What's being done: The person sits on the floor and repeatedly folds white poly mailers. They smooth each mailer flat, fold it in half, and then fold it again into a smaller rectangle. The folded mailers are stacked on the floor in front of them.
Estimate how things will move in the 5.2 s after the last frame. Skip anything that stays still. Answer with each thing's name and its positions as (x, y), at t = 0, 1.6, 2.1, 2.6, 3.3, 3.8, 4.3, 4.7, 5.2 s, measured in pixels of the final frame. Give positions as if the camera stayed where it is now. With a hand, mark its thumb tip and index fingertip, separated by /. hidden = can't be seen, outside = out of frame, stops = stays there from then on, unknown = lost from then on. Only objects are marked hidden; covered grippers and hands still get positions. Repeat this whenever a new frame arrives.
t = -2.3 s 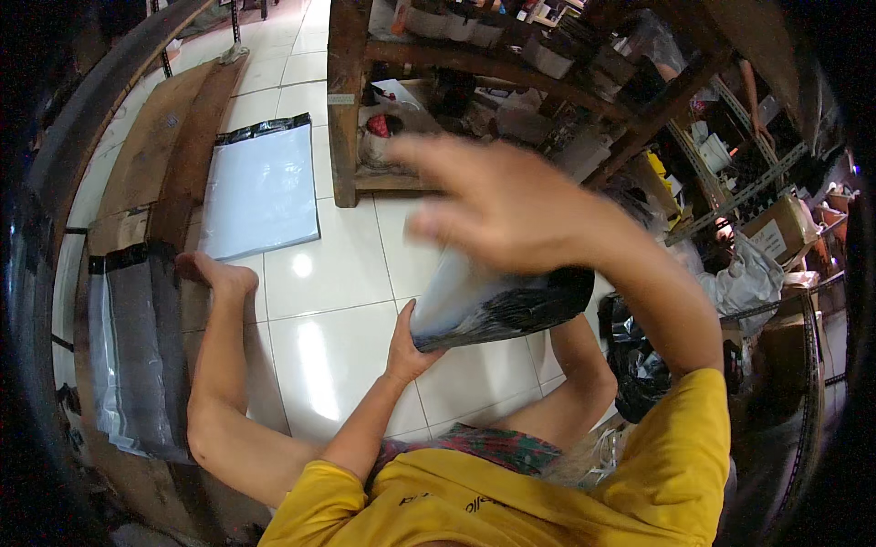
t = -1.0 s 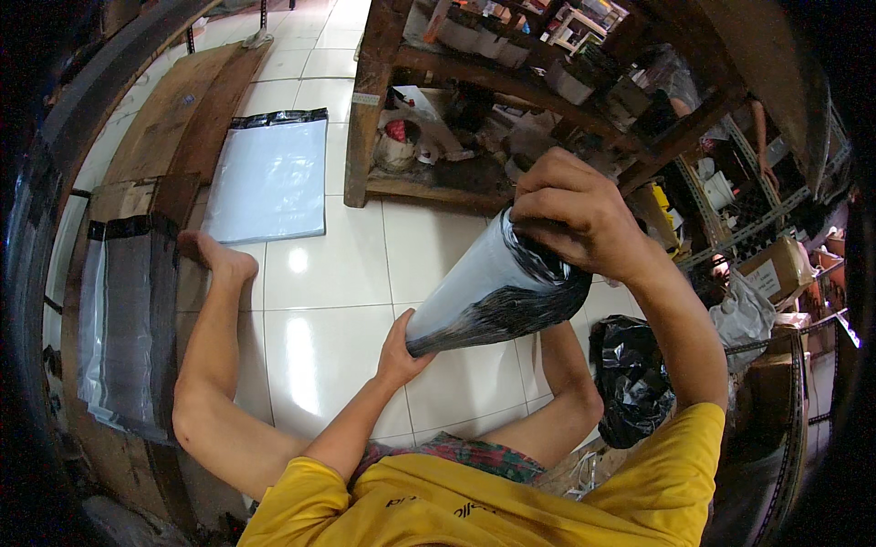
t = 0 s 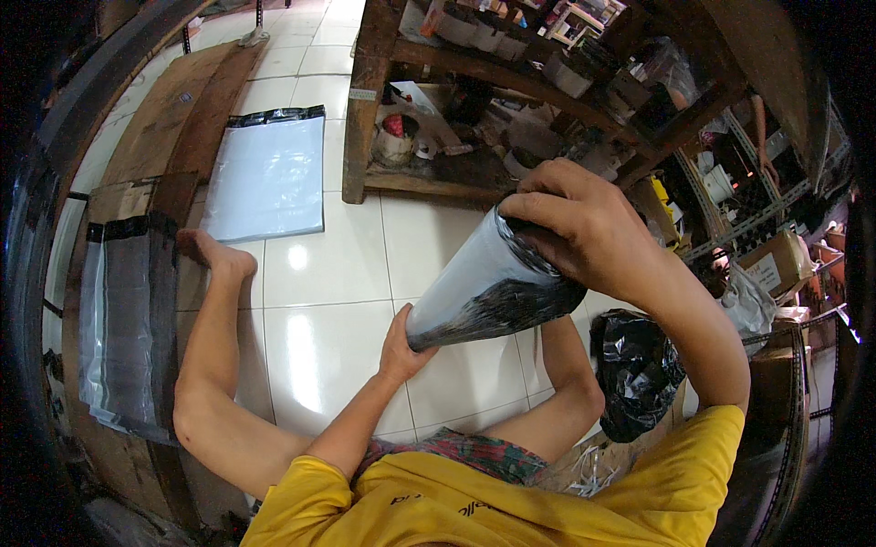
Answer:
bundle of white poly mailers with black flaps: (490, 283) (498, 297) (488, 305) (492, 300) (490, 319) (492, 286) (490, 297) (481, 285) (490, 277)
right hand: (537, 238)/(521, 220) (551, 269)/(527, 250) (513, 261)/(506, 245) (537, 254)/(519, 218) (536, 292)/(512, 282) (555, 232)/(540, 203) (542, 264)/(514, 247) (509, 242)/(495, 224) (529, 209)/(519, 178)

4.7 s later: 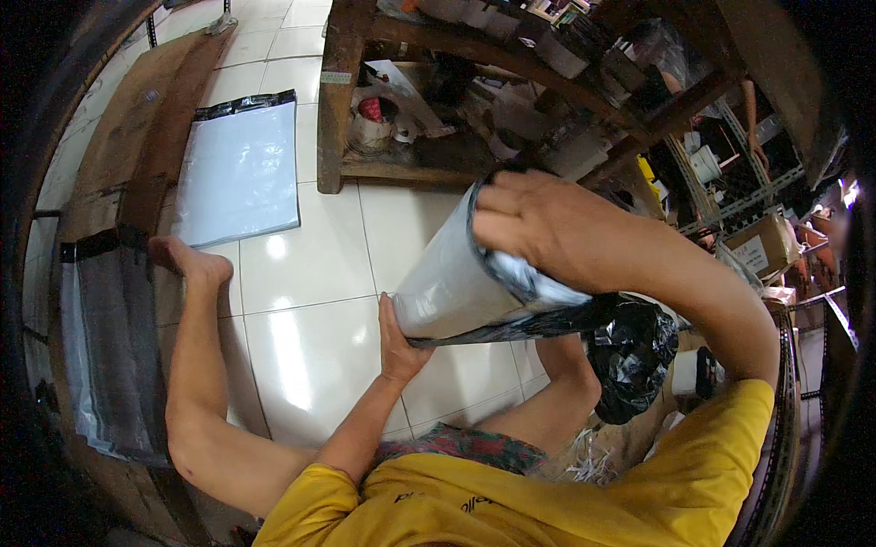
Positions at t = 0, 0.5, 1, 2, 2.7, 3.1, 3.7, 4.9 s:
bundle of white poly mailers with black flaps: (472, 280) (481, 272) (494, 273) (485, 278) (489, 269) (488, 288) (496, 266) (494, 256)
right hand: (508, 245)/(492, 225) (530, 207)/(519, 173) (547, 214)/(538, 194) (567, 247)/(530, 241) (552, 219)/(511, 192) (524, 253)/(503, 244) (540, 222)/(523, 176) (558, 200)/(527, 159)

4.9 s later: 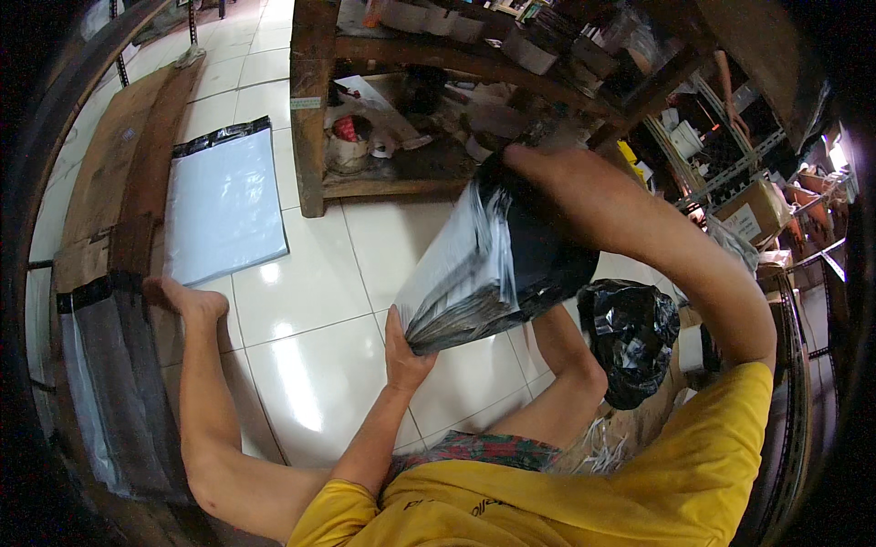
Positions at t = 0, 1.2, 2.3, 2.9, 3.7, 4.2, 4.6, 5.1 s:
bundle of white poly mailers with black flaps: (486, 267) (493, 270) (493, 266) (489, 270) (493, 288) (491, 262) (490, 270) (487, 257)
right hand: (544, 207)/(509, 168) (551, 212)/(539, 160) (539, 197)/(529, 175) (543, 234)/(529, 213) (518, 225)/(474, 199) (539, 204)/(518, 156) (523, 223)/(484, 199) (531, 207)/(521, 162)

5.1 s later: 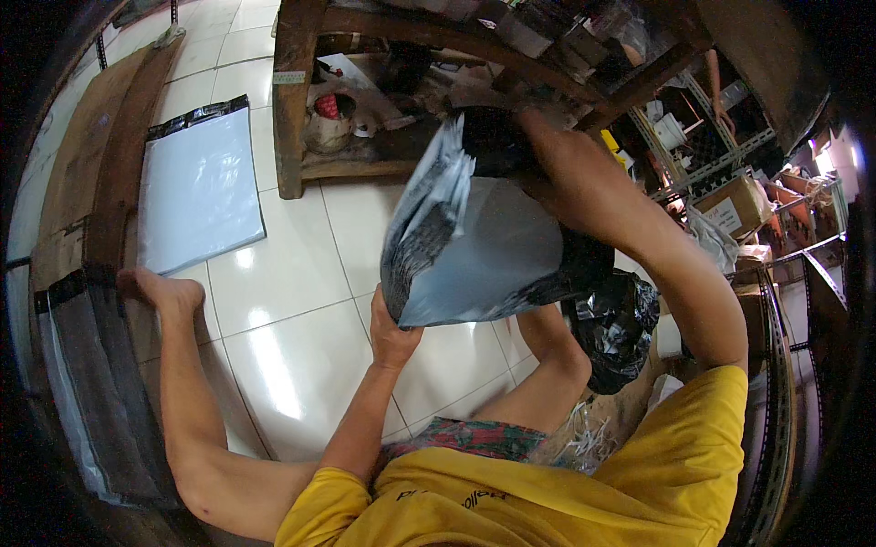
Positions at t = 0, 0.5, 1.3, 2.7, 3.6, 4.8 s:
bundle of white poly mailers with black flaps: (472, 239) (473, 240) (486, 249) (477, 255) (490, 242) (491, 236)
left hand: (422, 313)/(381, 282) (423, 314)/(383, 283) (423, 313)/(386, 283) (422, 312)/(394, 281) (425, 307)/(394, 277) (426, 300)/(399, 268)
right hand: (523, 188)/(513, 142) (526, 199)/(495, 160) (535, 181)/(524, 141) (550, 200)/(533, 174) (536, 166)/(515, 126) (522, 144)/(500, 88)

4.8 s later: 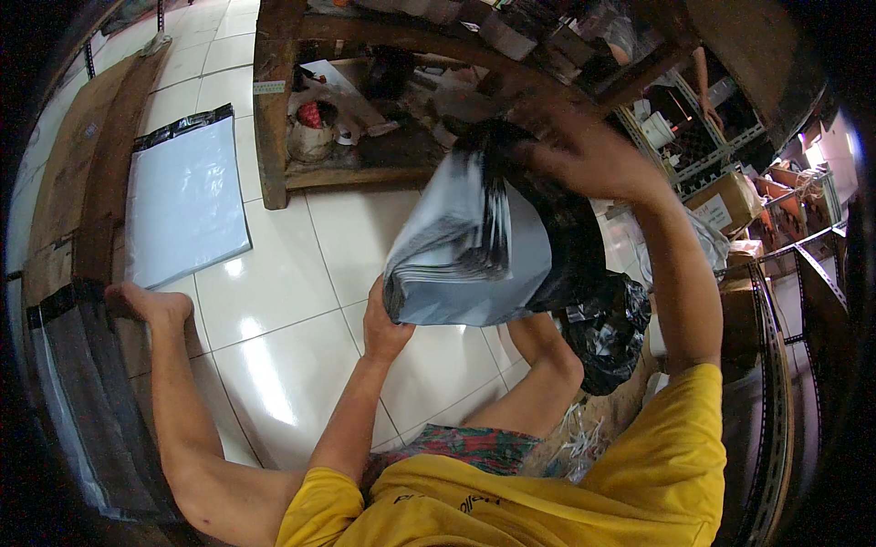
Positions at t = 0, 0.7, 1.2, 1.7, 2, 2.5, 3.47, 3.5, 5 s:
bundle of white poly mailers with black flaps: (479, 243) (478, 251) (471, 239) (474, 232) (474, 239) (472, 239) (381, 220) (376, 219) (337, 327)
left hand: (415, 309)/(387, 277) (422, 302)/(393, 272) (415, 293)/(387, 266) (413, 290)/(389, 267) (414, 293)/(396, 271) (425, 312)/(415, 272) (351, 272)/(345, 270) (347, 269)/(340, 267) (309, 384)/(286, 380)
right hand: (508, 153)/(484, 95) (474, 132)/(452, 112) (514, 148)/(501, 116) (563, 156)/(555, 117) (532, 323)/(571, 274) (435, 285)/(492, 269) (478, 287)/(480, 268) (483, 277)/(482, 256) (354, 232)/(342, 231)

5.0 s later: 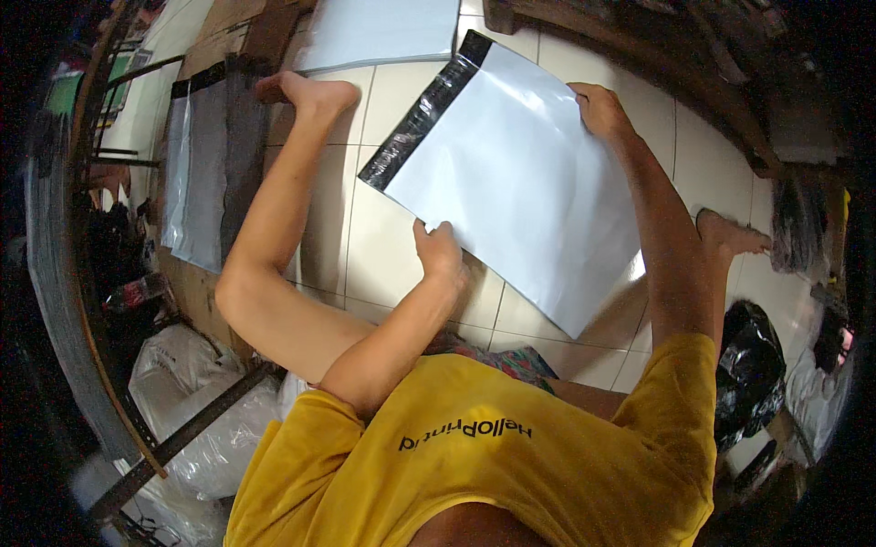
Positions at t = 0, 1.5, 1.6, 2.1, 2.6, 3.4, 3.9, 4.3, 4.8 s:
bundle of white poly mailers with black flaps: (513, 185) (528, 183) (537, 187) stops
left hand: (447, 224)/(428, 207) (414, 216)/(410, 215) (388, 183)/(368, 177) (415, 108)/(407, 104) (417, 116)/(410, 100) (530, 255)/(538, 210) (472, 191)/(469, 149) (542, 192)/(548, 159) (567, 133)/(563, 91)
right hand: (581, 99)/(569, 90) (606, 111)/(612, 105) (659, 152)/(667, 155) (601, 275)/(604, 276) (549, 279)/(590, 262) (547, 284)/(584, 265) (608, 215)/(646, 199) (601, 204)/(641, 188) (602, 212)/(644, 191)

